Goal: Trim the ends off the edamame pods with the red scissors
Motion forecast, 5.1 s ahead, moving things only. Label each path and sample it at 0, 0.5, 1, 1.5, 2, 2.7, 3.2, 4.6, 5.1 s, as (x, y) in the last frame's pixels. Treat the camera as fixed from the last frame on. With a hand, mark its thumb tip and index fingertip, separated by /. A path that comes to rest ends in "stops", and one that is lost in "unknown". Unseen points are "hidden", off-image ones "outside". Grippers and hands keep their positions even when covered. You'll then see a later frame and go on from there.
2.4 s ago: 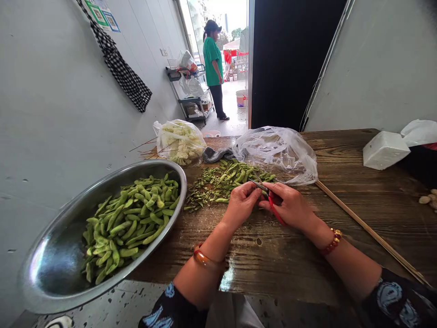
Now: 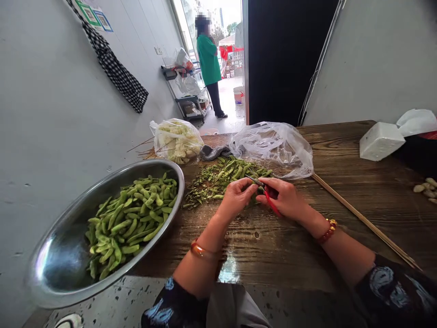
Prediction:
red scissors: (268, 196) (266, 195) (269, 191) (269, 193) (268, 193) (268, 195) (275, 190) (267, 196) (267, 197)
green edamame pod: (255, 185) (253, 185) (242, 179) (244, 180) (247, 181) (244, 183) (231, 184) hidden hidden
left hand: (261, 185)/(260, 190) (259, 186)/(258, 187) (246, 177)/(245, 179) (248, 178)/(247, 179) (252, 180)/(251, 180) (249, 177)/(247, 181) (231, 174)/(230, 177) (258, 186)/(254, 190) (256, 185)/(253, 188)
right hand: (257, 198)/(257, 181) (257, 197)/(256, 183) (259, 191)/(259, 179) (259, 192)/(259, 180) (258, 194)/(258, 181) (257, 193)/(256, 190) (262, 186)/(261, 182) (257, 196)/(256, 182) (257, 195)/(255, 188)

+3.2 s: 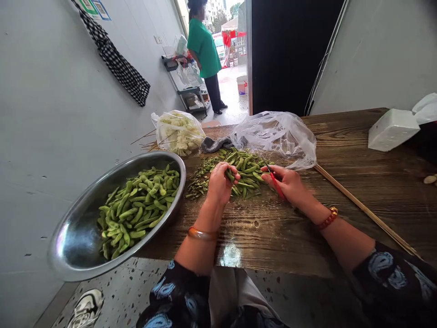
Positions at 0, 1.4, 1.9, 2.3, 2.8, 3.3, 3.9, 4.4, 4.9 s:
red scissors: (274, 180) (266, 186) (266, 187) (267, 184) (266, 184) (267, 184) (272, 181) (271, 183) (269, 183)
green edamame pod: hidden (254, 176) (252, 176) (241, 172) (241, 172) (243, 172) (229, 174) hidden hidden
left hand: (231, 165)/(229, 167) (257, 176)/(254, 180) (255, 175)/(252, 179) (249, 170)/(243, 172) (247, 169)/(242, 171) (249, 170)/(244, 173) (232, 164)/(227, 166) (242, 178)/(245, 177) (244, 169)/(239, 169)
right hand: (261, 176)/(261, 173) (256, 186)/(256, 173) (256, 185)/(255, 178) (256, 182)/(256, 176) (255, 185)/(256, 174) (255, 182)/(256, 177) (261, 177)/(259, 173) (259, 178)/(258, 173) (258, 181)/(258, 172)

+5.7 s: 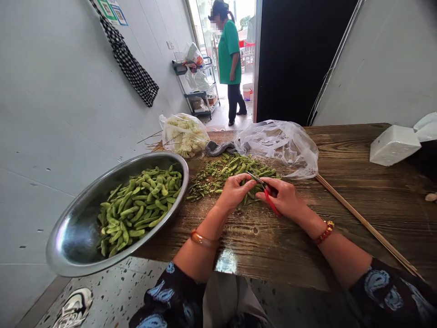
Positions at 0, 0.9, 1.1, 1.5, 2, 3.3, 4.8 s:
red scissors: (267, 195) (270, 193) (269, 193) (272, 193) (268, 194) (278, 186) (271, 194)
green edamame pod: (253, 182) (241, 176) (242, 175) (248, 179) (243, 176) hidden hidden
left hand: (258, 182)/(257, 185) (245, 172)/(241, 174) (246, 173)/(242, 174) (255, 178)/(250, 180) (251, 174)/(245, 175) (248, 184)/(248, 185) (257, 184)/(255, 185)
right hand: (258, 194)/(258, 182) (259, 189)/(259, 178) (258, 191)/(259, 180) (259, 188)/(259, 181) (258, 190)/(257, 186) (267, 181)/(265, 176) (260, 191)/(259, 186)

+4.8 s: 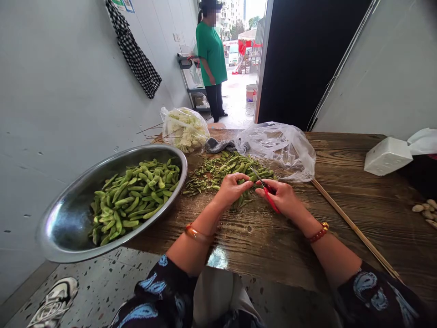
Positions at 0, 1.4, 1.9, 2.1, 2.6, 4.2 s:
red scissors: (267, 194) (269, 193) (267, 192) (271, 189) (283, 181) (281, 182)
left hand: (255, 183)/(252, 184) (252, 176)/(246, 177) (251, 175)/(246, 176) (248, 170)/(243, 177) (245, 160)/(241, 159) (229, 192)/(230, 189)
right hand: (257, 191)/(256, 186) (258, 189)/(258, 180) (257, 189)/(257, 184) (260, 183)/(259, 182) (276, 173)/(270, 173) (275, 175)/(269, 171)

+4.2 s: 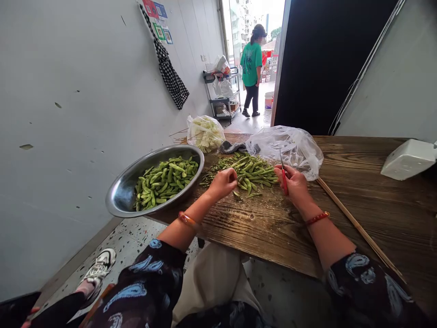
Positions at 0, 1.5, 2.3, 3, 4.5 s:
red scissors: (283, 177) (267, 187) (270, 184) (271, 185) (275, 183)
green edamame pod: hidden (255, 175) (249, 167) (254, 168) hidden
left hand: (237, 183)/(238, 181) (258, 175)/(260, 179) (249, 165)/(246, 167) (253, 167)/(250, 168) unknown
right hand: (277, 170)/(274, 168) (257, 185)/(259, 182) (259, 182)/(263, 175) (260, 180)/(264, 174) (264, 177)/(266, 175)

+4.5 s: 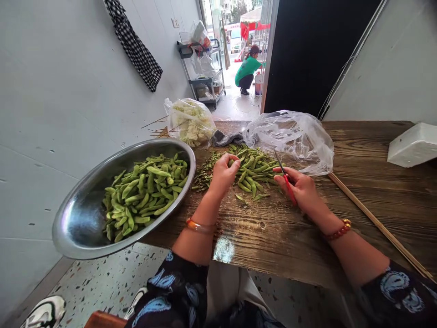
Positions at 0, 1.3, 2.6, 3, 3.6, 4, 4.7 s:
red scissors: (287, 183) (275, 191) (275, 189) (276, 189) (277, 187) (279, 186) (282, 184)
green edamame pod: hidden (261, 176) (262, 176) (263, 178) (254, 171) (245, 168) hidden
right hand: (274, 178)/(273, 173) (264, 192)/(264, 176) (265, 189)/(266, 174) (265, 187)/(267, 173) (266, 185)/(266, 174) (269, 183)/(268, 172) (271, 180)/(270, 171)

